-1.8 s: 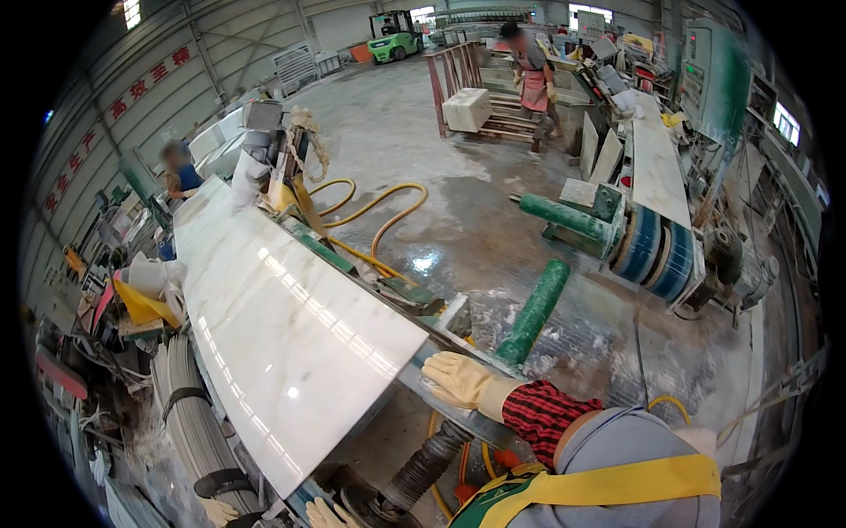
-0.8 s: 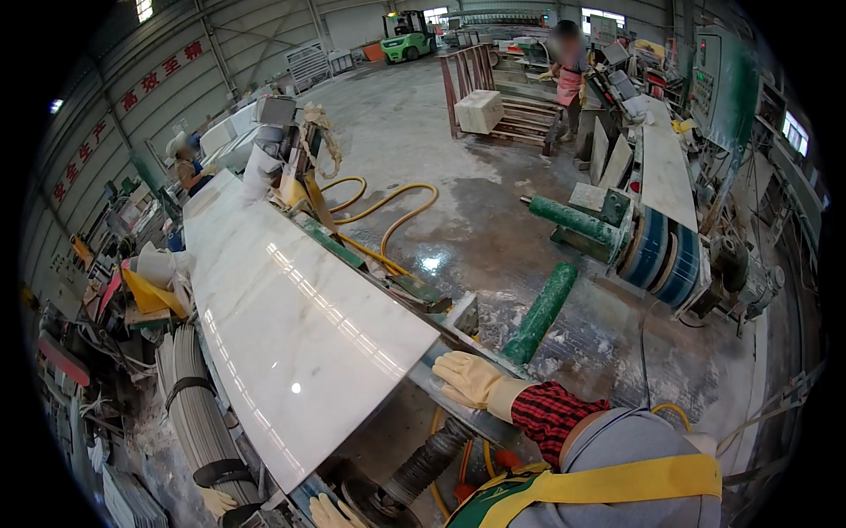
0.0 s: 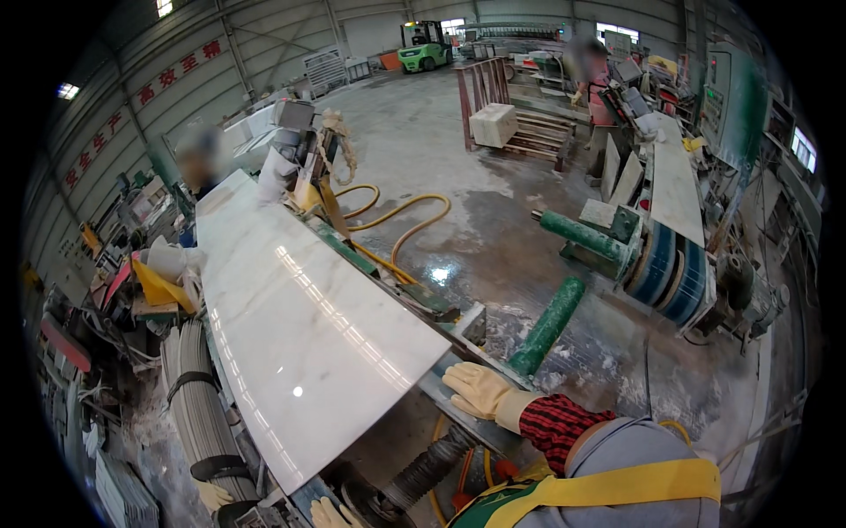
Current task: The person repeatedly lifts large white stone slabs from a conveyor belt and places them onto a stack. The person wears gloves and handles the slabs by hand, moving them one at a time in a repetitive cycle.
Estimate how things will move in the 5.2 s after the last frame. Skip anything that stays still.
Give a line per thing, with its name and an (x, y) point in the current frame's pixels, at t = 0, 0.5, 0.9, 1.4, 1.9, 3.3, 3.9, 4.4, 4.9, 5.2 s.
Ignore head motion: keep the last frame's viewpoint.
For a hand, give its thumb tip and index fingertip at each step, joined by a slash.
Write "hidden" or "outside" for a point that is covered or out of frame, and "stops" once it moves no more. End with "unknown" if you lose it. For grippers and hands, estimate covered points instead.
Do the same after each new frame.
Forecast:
left hand: (342, 506)/(325, 498) (344, 508)/(326, 500) (346, 509)/(327, 501) (347, 511)/(328, 503) (348, 512)/(329, 504) (337, 509)/(323, 504) (329, 487)/(308, 477) (331, 484)/(310, 476) (333, 488)/(313, 479) (331, 491)/(312, 483)
right hand: (456, 400)/(450, 383) (457, 401)/(450, 383) (459, 402)/(452, 385) (461, 402)/(454, 386) (461, 403)/(456, 389) (462, 397)/(457, 382) (452, 378)/(441, 357) (453, 373)/(443, 351) (461, 370)/(453, 350) (462, 374)/(452, 354)

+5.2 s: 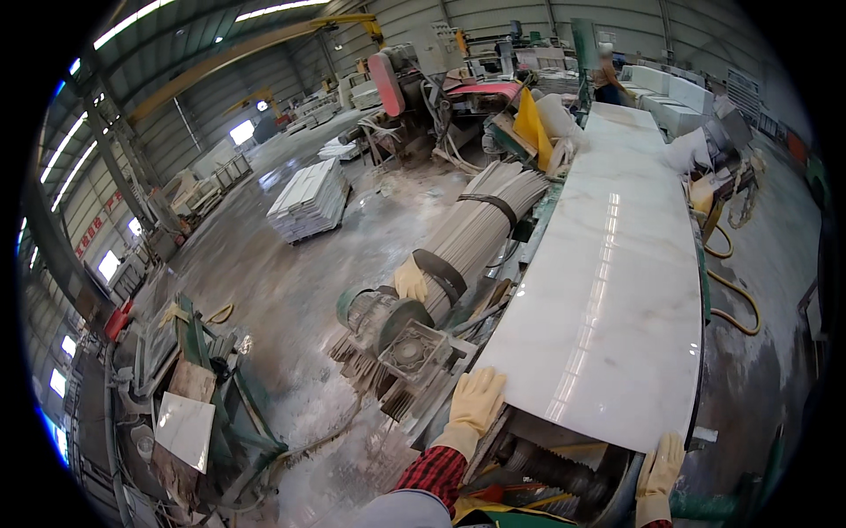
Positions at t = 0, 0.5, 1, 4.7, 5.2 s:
left hand: (501, 396)/(503, 377) (501, 399)/(502, 379) (500, 399)/(501, 381) (496, 418)/(493, 400) (490, 423)/(492, 402)

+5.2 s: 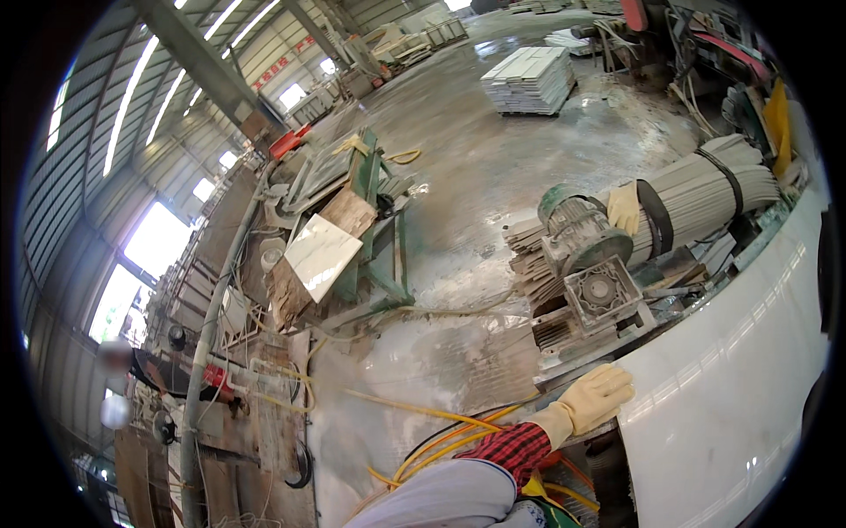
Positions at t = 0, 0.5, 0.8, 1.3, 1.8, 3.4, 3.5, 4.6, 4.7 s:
white polished marble slab: (690, 429) (690, 429) (690, 429) (679, 458) (631, 511) hidden hidden hidden hidden
left hand: (613, 410)/(631, 392) (609, 410)/(627, 390) (605, 408)/(621, 390) (607, 410)/(623, 395) (561, 446)/(595, 444) unknown

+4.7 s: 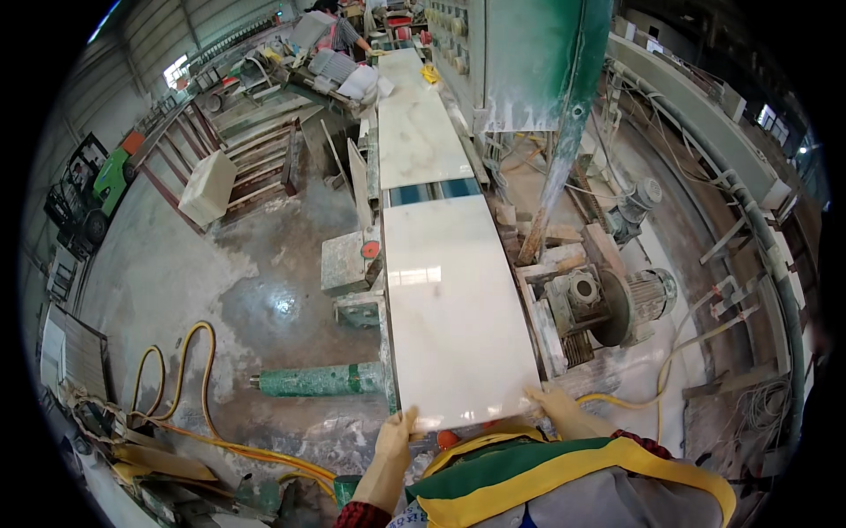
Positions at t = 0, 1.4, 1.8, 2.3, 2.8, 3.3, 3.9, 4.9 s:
white polished marble slab: (457, 309) (451, 269) (446, 270) (417, 291) stops
left hand: (412, 410)/(418, 418) (411, 370)/(429, 382) (414, 362)/(431, 375) (397, 492)/(418, 494) outside outside outside unknown
right hand: (528, 388)/(526, 398) (525, 348)/(506, 371) (526, 341)/(508, 364) (446, 387)/(456, 411) (421, 489)/(443, 496) outside outside outside

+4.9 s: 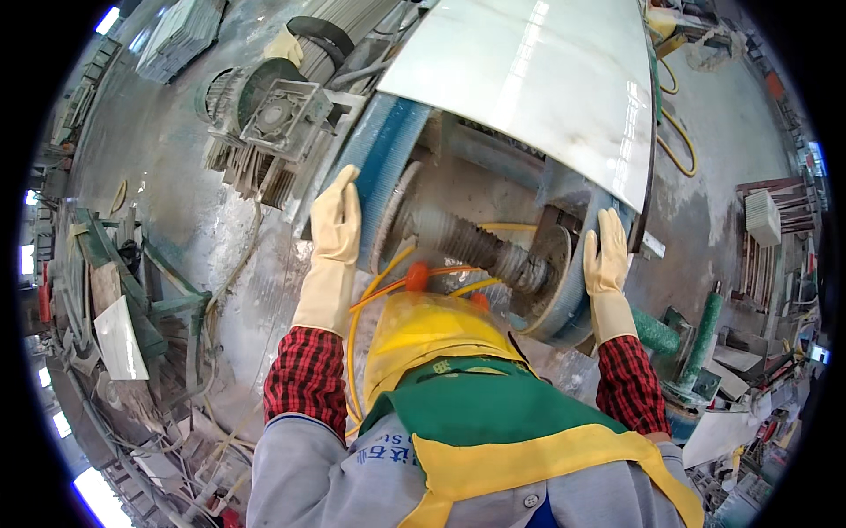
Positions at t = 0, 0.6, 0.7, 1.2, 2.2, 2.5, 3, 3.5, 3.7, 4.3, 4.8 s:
left hand: (352, 187)/(352, 171) (411, 157)/(411, 126) (413, 148)/(414, 116) (409, 145)/(407, 112) (399, 152)/(401, 119) (399, 153)/(400, 121) (397, 154)/(396, 123) (395, 157)/(395, 125) unknown
right hand: (593, 234)/(604, 212) (587, 245)/(602, 223) (583, 245)/(599, 224) (604, 218)/(621, 202) (595, 222)/(615, 206) (596, 225)/(616, 208) (595, 225)/(615, 209) (594, 227)/(614, 211) (594, 228)/(614, 213) stops

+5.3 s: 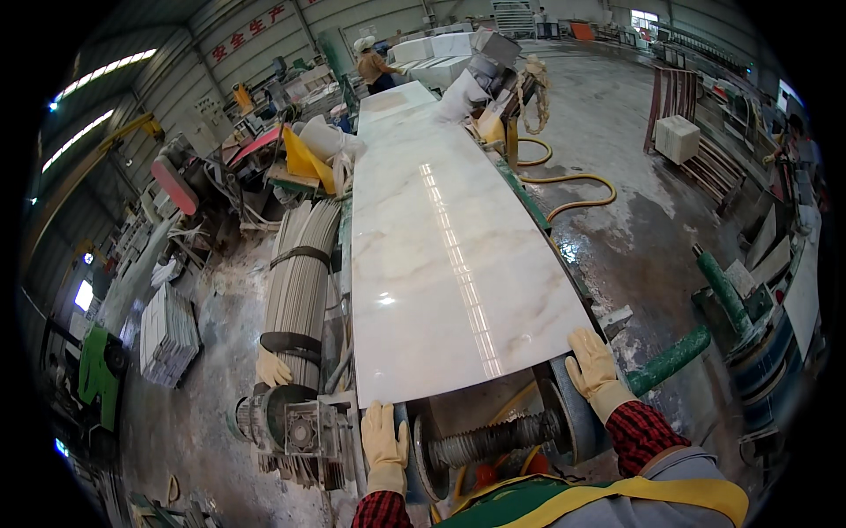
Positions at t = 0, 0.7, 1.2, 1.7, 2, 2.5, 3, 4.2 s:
left hand: (404, 425)/(388, 406) (404, 428)/(388, 408) (405, 410)/(394, 388) (405, 414)/(394, 392) (400, 413)/(394, 394) (401, 415)/(394, 396) (401, 417)/(393, 399) (401, 422)/(394, 404)
right hand: (570, 360)/(574, 336) (572, 364)/(576, 339) (565, 367)/(568, 339) (568, 370)/(571, 343) (569, 371)/(572, 343) (569, 374)/(573, 346) (569, 375)/(573, 348) (572, 380)/(575, 353)

